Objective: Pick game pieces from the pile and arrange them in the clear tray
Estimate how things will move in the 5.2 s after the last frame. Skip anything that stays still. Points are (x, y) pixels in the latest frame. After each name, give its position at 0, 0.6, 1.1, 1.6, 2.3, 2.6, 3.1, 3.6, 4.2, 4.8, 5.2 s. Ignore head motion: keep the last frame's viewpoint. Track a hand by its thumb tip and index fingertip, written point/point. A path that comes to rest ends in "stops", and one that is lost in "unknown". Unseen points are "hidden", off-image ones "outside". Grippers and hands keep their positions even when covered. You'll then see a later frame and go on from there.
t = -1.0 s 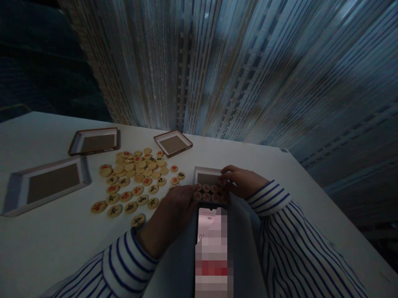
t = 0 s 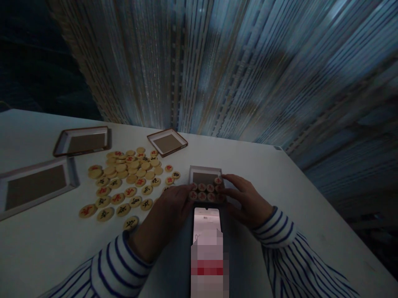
right hand: (229, 204)/(218, 192) (228, 206)/(218, 195) (228, 205)/(218, 195) (230, 205)/(221, 190) (226, 198)/(222, 183) (224, 195)/(220, 181) (223, 192)/(219, 182) (221, 193)/(218, 181) (223, 192)/(219, 181) (224, 196)/(221, 186) (223, 196)/(220, 186)

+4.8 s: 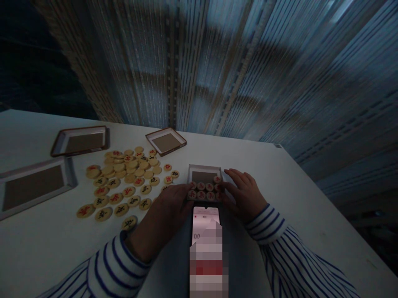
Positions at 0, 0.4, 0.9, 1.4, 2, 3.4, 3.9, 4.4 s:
left hand: (191, 200)/(195, 186) (191, 200)/(195, 186) (190, 199)/(194, 185) (189, 198)/(194, 185) (189, 198)/(192, 185) (100, 191)/(109, 186) (86, 190)/(99, 183) (80, 188)/(96, 187)
right hand: (223, 194)/(220, 185) (223, 194)/(219, 185) (229, 190)/(223, 183) (228, 193)/(221, 184) (230, 189)/(225, 183) (241, 182)/(236, 182) (233, 175)/(227, 171) (193, 158)/(191, 160)

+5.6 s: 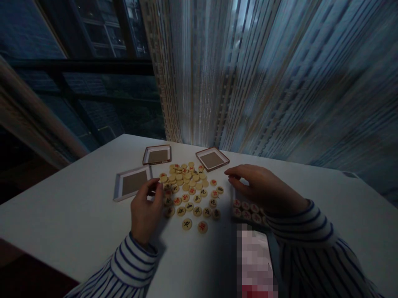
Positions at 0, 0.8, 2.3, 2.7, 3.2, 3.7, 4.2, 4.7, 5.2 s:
left hand: (161, 185)/(159, 179) (151, 183)/(150, 180) (163, 186)/(163, 185) (164, 186)/(165, 186) (180, 189)/(181, 187) (205, 187)/(208, 182) (215, 182)/(219, 181) (215, 182)/(217, 182) (218, 180)/(219, 177)
right hand: (232, 179)/(224, 175) (228, 183)/(221, 179) (230, 191)/(222, 183) (231, 189)/(223, 181) (231, 188)/(224, 182) (231, 187)/(226, 181) stops

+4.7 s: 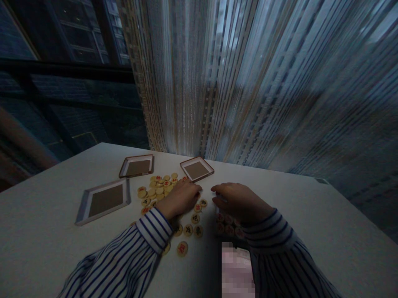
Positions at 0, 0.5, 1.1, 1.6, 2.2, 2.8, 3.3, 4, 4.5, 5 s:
round wooden chess piece with red character: (199, 193) (200, 190) (204, 184) (211, 180) (221, 184) (232, 210) (229, 220) (230, 222) (230, 223) (235, 210)
left hand: (198, 195)/(200, 195) (200, 193)/(202, 189) (205, 188)/(207, 181) (213, 186)/(215, 177) (220, 192)/(225, 178) (229, 218)/(232, 205) (227, 229)/(230, 217) (227, 226)/(232, 218) (226, 226)/(229, 220) (222, 222)/(225, 219)
right hand: (215, 199)/(212, 193) (215, 200)/(211, 193) (218, 196)/(214, 191) (219, 181)/(212, 181) (224, 182)/(219, 182) (240, 213)/(234, 210) (237, 228)/(231, 222) (232, 233)/(230, 223) (231, 231)/(228, 221) (241, 224)/(238, 217)

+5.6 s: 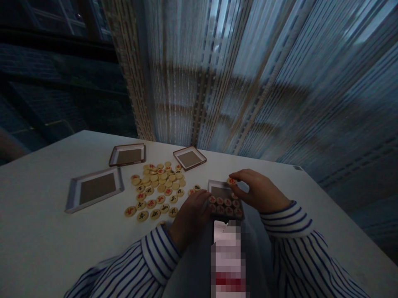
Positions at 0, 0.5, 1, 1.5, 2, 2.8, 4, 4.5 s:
round wooden chess piece with red character: (231, 180) (232, 181) (232, 185) (231, 186) (229, 188) (227, 192) stops
right hand: (233, 185)/(228, 178) (234, 185)/(230, 180) (234, 188)/(230, 184) (234, 189)/(228, 186) (231, 191)/(227, 188) (227, 193)/(225, 194) (227, 194)/(228, 197) (229, 195)/(228, 198)

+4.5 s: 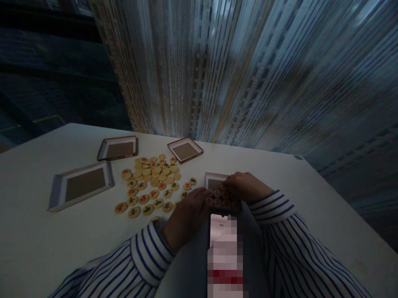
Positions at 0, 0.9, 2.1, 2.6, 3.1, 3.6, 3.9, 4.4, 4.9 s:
left hand: (208, 201)/(214, 193) (208, 201)/(214, 194) (208, 202)/(214, 194) (206, 201)/(211, 193) (205, 201)/(211, 195) (205, 200)/(210, 193) (197, 197)/(201, 187) (161, 177)/(165, 168) (149, 169)/(152, 163)
right hand: (227, 187)/(225, 190) (229, 188)/(225, 190) (230, 188)/(223, 188) (235, 174)/(232, 175) (232, 176)/(228, 176) (228, 179)/(223, 177) (225, 181)/(218, 177) (209, 180)/(202, 176) (190, 168)/(185, 163)

